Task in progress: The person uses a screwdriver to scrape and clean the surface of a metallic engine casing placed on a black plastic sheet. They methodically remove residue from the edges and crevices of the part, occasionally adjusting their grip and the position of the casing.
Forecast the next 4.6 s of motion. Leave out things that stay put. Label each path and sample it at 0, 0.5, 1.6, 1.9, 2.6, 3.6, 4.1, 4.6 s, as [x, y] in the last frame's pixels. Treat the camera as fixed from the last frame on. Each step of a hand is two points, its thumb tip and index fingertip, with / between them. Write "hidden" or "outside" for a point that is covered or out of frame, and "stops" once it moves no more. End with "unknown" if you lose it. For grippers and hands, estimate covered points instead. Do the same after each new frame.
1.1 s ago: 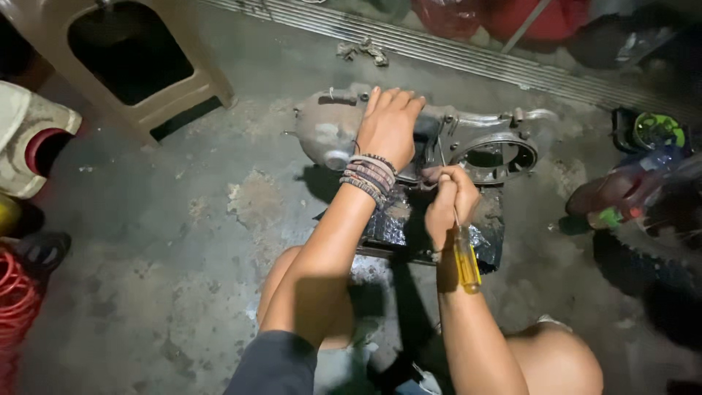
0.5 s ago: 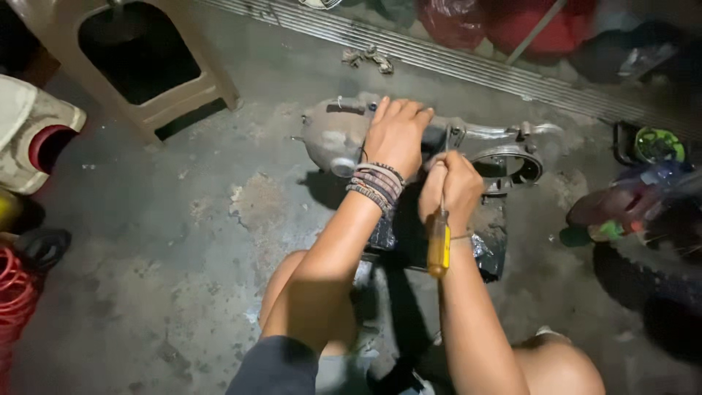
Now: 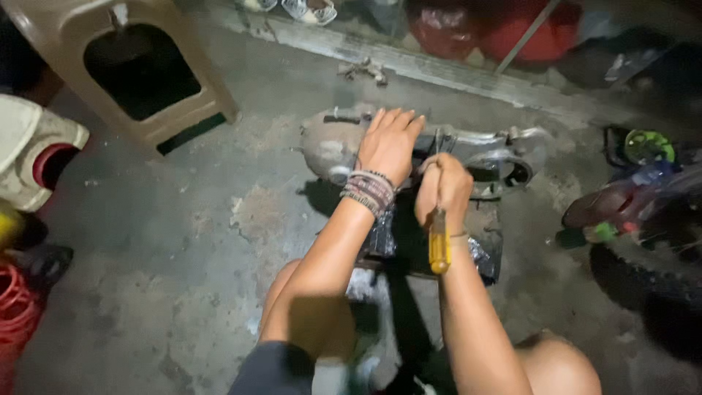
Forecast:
grey metal engine casing: [426, 154] [425, 162] [429, 162] [425, 162] [431, 164] [433, 164] [445, 153] [456, 157]
yellow-handled screwdriver: [439, 225] [423, 233] [428, 254] [415, 253] [433, 250] [523, 269] [578, 212] [587, 223]
left hand: [415, 145]/[423, 121] [366, 119]/[361, 102] [354, 132]/[355, 114] [355, 133]/[355, 116] [354, 137]/[355, 119] [353, 131]/[355, 115] [363, 123]/[366, 105] [365, 141]/[368, 122]
right hand: [434, 167]/[422, 171] [417, 172]/[404, 173] [418, 178]/[406, 178] [407, 182]/[394, 181] [424, 183]/[412, 186] [550, 191]/[526, 187] [573, 156]/[559, 147] [570, 164]/[562, 156]

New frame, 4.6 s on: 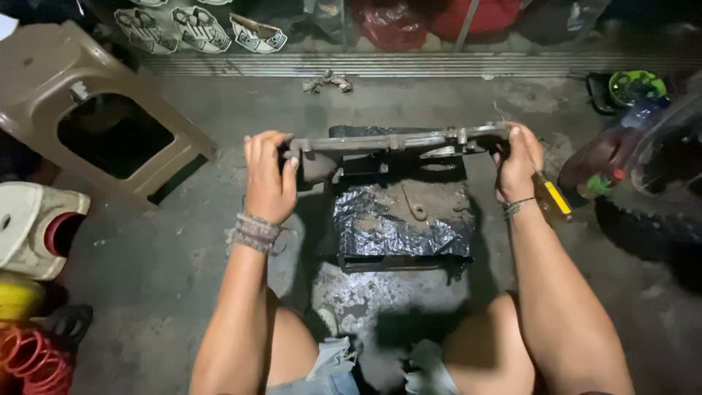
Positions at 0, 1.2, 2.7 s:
grey metal engine casing: [393, 151] [383, 161] [430, 154]
yellow-handled screwdriver: [546, 187] [564, 196] [469, 249]
left hand: [293, 158]/[291, 140] [326, 198]/[326, 181] [357, 135]/[352, 118]
right hand: [515, 132]/[506, 125] [521, 147]/[511, 148] [460, 176]/[446, 171]

